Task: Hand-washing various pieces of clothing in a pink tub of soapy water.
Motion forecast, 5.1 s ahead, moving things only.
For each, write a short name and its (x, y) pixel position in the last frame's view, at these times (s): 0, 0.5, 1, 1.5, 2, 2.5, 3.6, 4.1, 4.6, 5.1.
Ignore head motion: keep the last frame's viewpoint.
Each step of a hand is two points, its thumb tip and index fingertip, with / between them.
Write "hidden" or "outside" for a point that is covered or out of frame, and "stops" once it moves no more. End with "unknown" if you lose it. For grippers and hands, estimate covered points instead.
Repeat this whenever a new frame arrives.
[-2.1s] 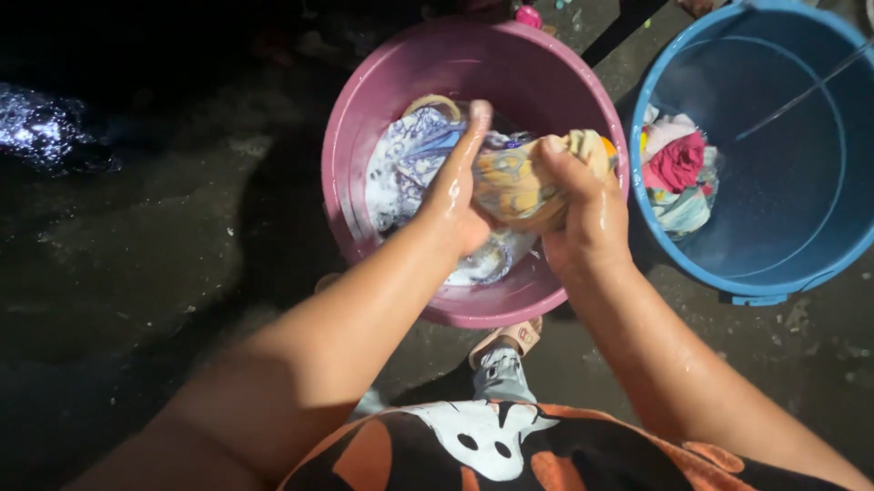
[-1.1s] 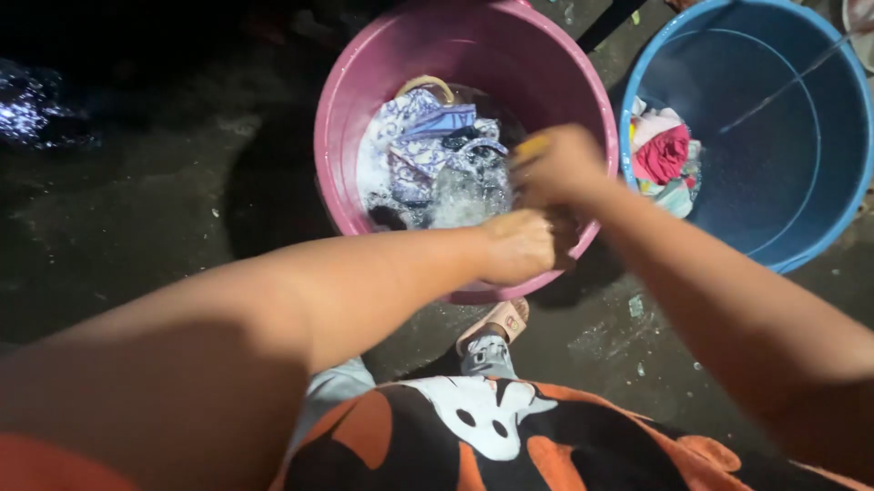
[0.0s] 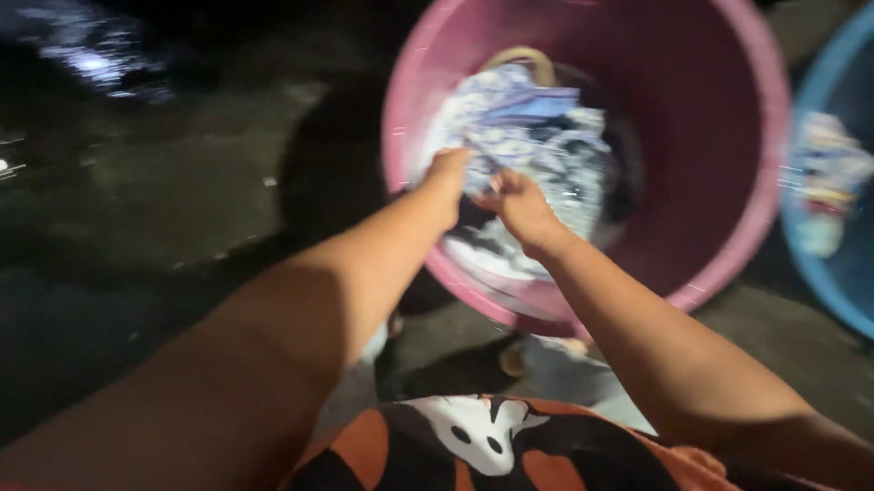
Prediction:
black garment: (477, 211) (632, 193) (653, 178) (665, 222) outside (603, 196) (700, 134) (843, 166) (565, 175) (644, 177)
left hand: (472, 153)/(478, 157) (623, 139)/(607, 155) (482, 146)/(453, 131) (574, 243)/(559, 230) (612, 185)/(634, 153) (532, 219)/(499, 162) (636, 145)/(605, 124) (646, 171)/(625, 160) (497, 186)/(453, 134) (487, 175)/(453, 168)
right hand: (480, 202)/(488, 197) (621, 122)/(590, 132) (607, 172)/(602, 166) (613, 207)/(611, 203) (676, 170)/(646, 170) (557, 217)/(581, 211) (637, 131)/(595, 139) (576, 133)/(550, 146) (551, 197)/(571, 179) (512, 213)/(529, 191)

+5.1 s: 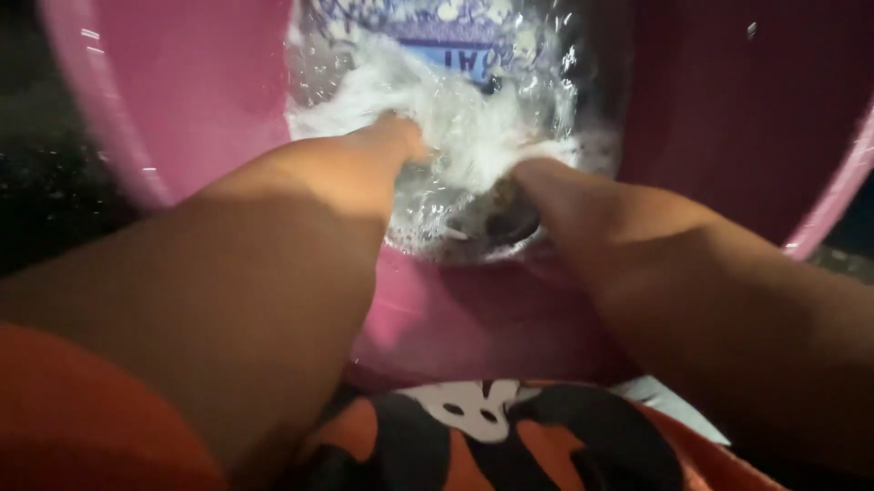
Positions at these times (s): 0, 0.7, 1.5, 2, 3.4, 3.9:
black garment: (528, 155) (584, 200) outside hidden outside hidden
navy blue garment: (550, 61) (550, 61) (550, 61) (550, 61) (550, 61) (585, 122)
left hand: (457, 118)/(416, 110) (507, 102)/(545, 107) outside unknown
right hand: (498, 162)/(519, 130) (651, 240)/(725, 139) unknown

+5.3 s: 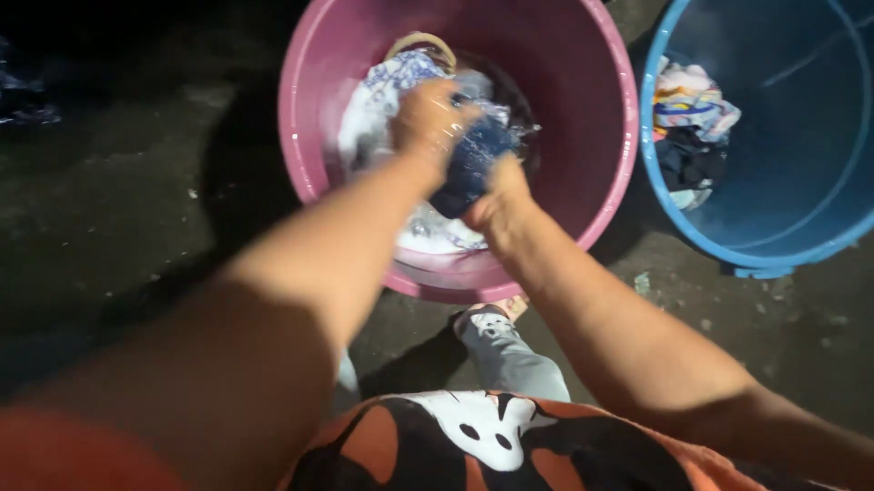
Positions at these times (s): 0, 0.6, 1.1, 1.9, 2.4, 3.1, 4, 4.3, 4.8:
navy blue garment: (471, 161) (447, 156) (399, 194) (446, 152) (482, 148) (446, 189) (457, 187) (432, 168) (454, 189)
left hand: (474, 116)/(458, 101) (367, 105)/(348, 103) (404, 223)/(373, 171) (393, 127)/(432, 145) (487, 107)/(474, 105) (406, 161)/(376, 154) (466, 176)/(438, 164) (395, 141)/(402, 133) (425, 94)/(472, 129)
right hand: (477, 128)/(458, 132) (533, 156)/(519, 150) (419, 209)/(437, 171) (481, 158)/(495, 130) (485, 124)/(465, 129) (511, 180)/(523, 174) (472, 218)/(454, 176) (500, 183)/(487, 147) (471, 249)/(462, 174)

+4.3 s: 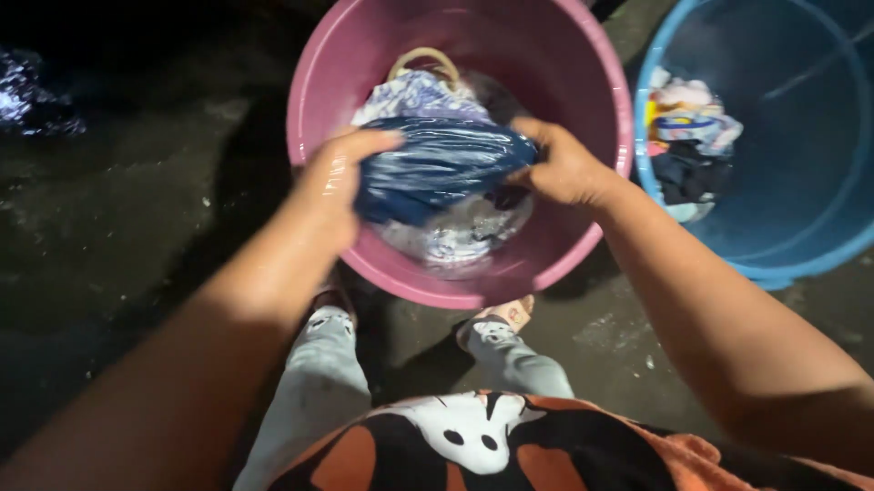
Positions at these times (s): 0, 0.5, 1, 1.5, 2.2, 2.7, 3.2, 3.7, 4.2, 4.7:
navy blue garment: (437, 166) (460, 185) (589, 121) (581, 82) (541, 151) (530, 135) (674, 150) stops
light grey garment with brown trim: hidden hidden hidden hidden hidden (384, 200) (384, 200) (400, 174) (419, 143) (494, 170)
blue and white patterned boxer shorts: (423, 100) (423, 100) (423, 100) (423, 100) (423, 100) (423, 100) (423, 100) (342, 148) (412, 97) (412, 97)
left hand: (401, 141)/(406, 134) (430, 96)/(475, 130) (554, 55)/(591, 74) outside/(554, 22) (627, 260)/(646, 257) (532, 237)/(539, 227) (371, 139)/(368, 117) (353, 156)/(352, 136) (393, 170)/(390, 159) (586, 123)/(571, 143)
right hand: (502, 184)/(489, 149) (477, 246)/(469, 171) (648, 82)/(598, 67) (682, 23)/(631, 3) (495, 182)/(478, 158) (521, 121)/(546, 73) (461, 194)/(456, 183) (386, 264)/(399, 257) (464, 99)/(446, 83) (544, 108)/(519, 123)

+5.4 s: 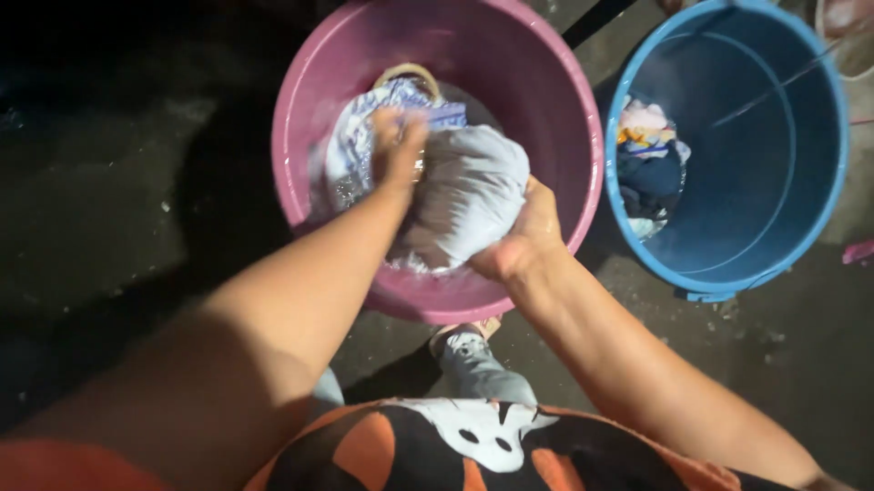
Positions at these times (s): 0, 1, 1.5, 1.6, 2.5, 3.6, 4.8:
light grey garment with brown trim: (464, 194) (531, 178) (434, 185) (415, 184) (450, 193) (420, 192) (542, 185)
left hand: (418, 123)/(408, 117) (538, 170)/(516, 159) (389, 164)/(358, 132) (393, 186)/(348, 140) (455, 172)/(444, 167) (417, 229)/(373, 165) (465, 182)/(493, 181)
right hand: (498, 156)/(461, 154) (520, 163)/(495, 161) (488, 202)/(503, 181) (446, 202)/(463, 168) (442, 218)/(456, 196) (434, 205)/(476, 179) (622, 147)/(606, 134)

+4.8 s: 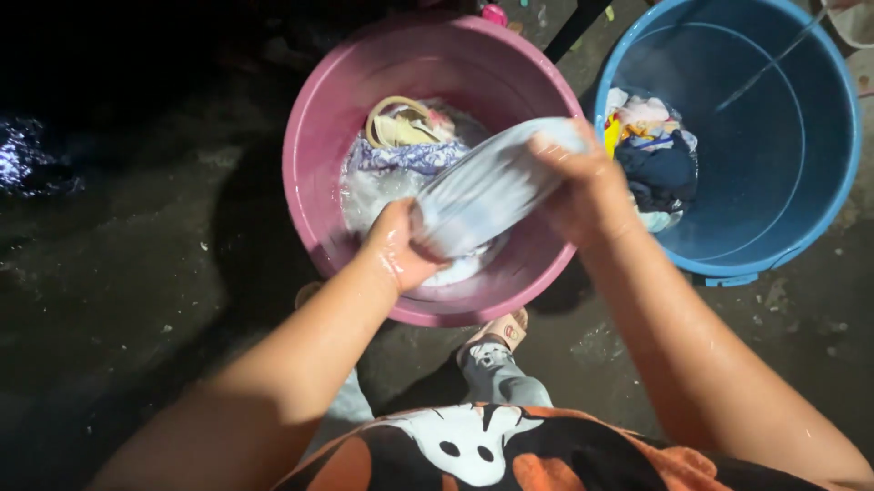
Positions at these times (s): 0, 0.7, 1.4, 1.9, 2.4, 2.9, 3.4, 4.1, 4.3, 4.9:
light grey garment with brown trim: (492, 188) (561, 149) (520, 232) (458, 208) (588, 197) (603, 176) stops
blue and white patterned boxer shorts: (410, 158) (410, 158) (410, 158) (410, 158) (410, 158) (393, 182) (391, 191) (501, 164) (497, 179) (432, 202)
left hand: (428, 196)/(455, 191) (416, 141)/(488, 154) (591, 172)/(615, 107) (559, 291)/(574, 276) (497, 286)/(535, 264) (386, 258)/(387, 229) (391, 242)/(369, 208) (437, 178)/(446, 199) (461, 190)/(456, 190) (430, 243)/(416, 229)
right hand: (539, 143)/(530, 133) (544, 109)/(570, 76) (545, 56)/(478, 77) (474, 193)/(476, 196) (654, 139)/(652, 138) (444, 215)/(440, 194) (437, 206)/(443, 198) (608, 158)/(619, 153) (580, 199)/(583, 179) (489, 179)/(484, 166)

